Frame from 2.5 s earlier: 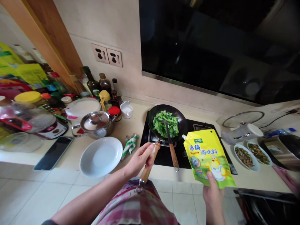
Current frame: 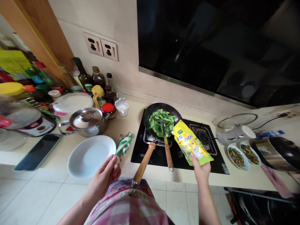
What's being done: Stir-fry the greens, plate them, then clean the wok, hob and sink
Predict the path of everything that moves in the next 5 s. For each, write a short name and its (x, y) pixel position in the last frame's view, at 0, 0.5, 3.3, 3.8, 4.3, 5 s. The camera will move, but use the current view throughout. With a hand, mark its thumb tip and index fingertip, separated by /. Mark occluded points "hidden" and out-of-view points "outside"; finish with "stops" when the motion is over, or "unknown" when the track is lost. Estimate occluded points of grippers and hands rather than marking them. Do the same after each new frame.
yellow chicken seasoning pouch: (191, 144) (192, 145) (6, 143) outside outside outside
left hand: (117, 157)/(118, 166) (118, 157)/(119, 165) outside outside outside (129, 183)/(135, 175)
right hand: (191, 154)/(198, 149) (191, 155)/(197, 150) (13, 149)/(36, 144) unknown

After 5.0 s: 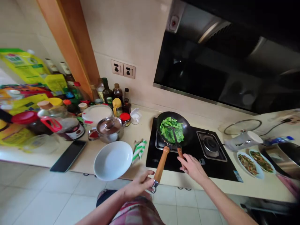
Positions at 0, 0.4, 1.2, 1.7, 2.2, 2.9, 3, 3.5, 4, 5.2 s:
metal spatula with wooden handle: (178, 145) (195, 150) (188, 131) (194, 159) (193, 130) (194, 151) (190, 150) (196, 151) (194, 131) (201, 142)
left hand: (154, 179)/(155, 174) (163, 179)/(159, 178) (163, 185)/(158, 179) (163, 184)/(160, 177) (163, 188)/(158, 175) (163, 186)/(158, 175) (163, 186)/(158, 174) stops
right hand: (184, 164)/(177, 158) (211, 169)/(203, 169) (191, 137)/(189, 134) (200, 169)/(192, 167) (201, 126)/(199, 127) (203, 164)/(195, 162) (198, 157)/(192, 157) (205, 166)/(197, 165) (201, 133)/(198, 133) (205, 142)/(204, 141)

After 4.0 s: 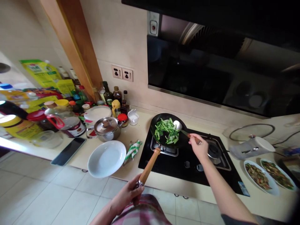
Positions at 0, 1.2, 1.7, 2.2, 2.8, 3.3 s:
metal spatula with wooden handle: (187, 134) (194, 146) (180, 133) (175, 151) stops
green and white striped cloth: (133, 151) (133, 151) (133, 151) (133, 151) (136, 159) (152, 157)
left hand: (145, 186)/(146, 173) (146, 185)/(145, 175) (148, 193)/(150, 180) (139, 165)/(138, 155) (137, 167)/(138, 165) (106, 176)/(105, 182)
right hand: (193, 136)/(191, 135) (198, 145)/(197, 145) (182, 141)/(179, 139) (181, 166)/(176, 157) (152, 182)/(152, 174) (155, 170)/(155, 165)

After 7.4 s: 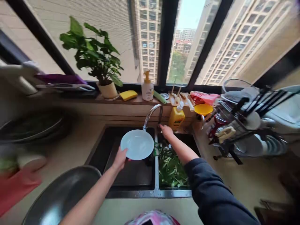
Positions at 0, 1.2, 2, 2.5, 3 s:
pale blue deep plate: (137, 144) (130, 141) (147, 154) (165, 173) (190, 193)
right hand: (162, 129)/(159, 125) (141, 151)/(138, 145) (148, 154)/(148, 152) (183, 171)/(180, 170) (209, 183)/(204, 178)

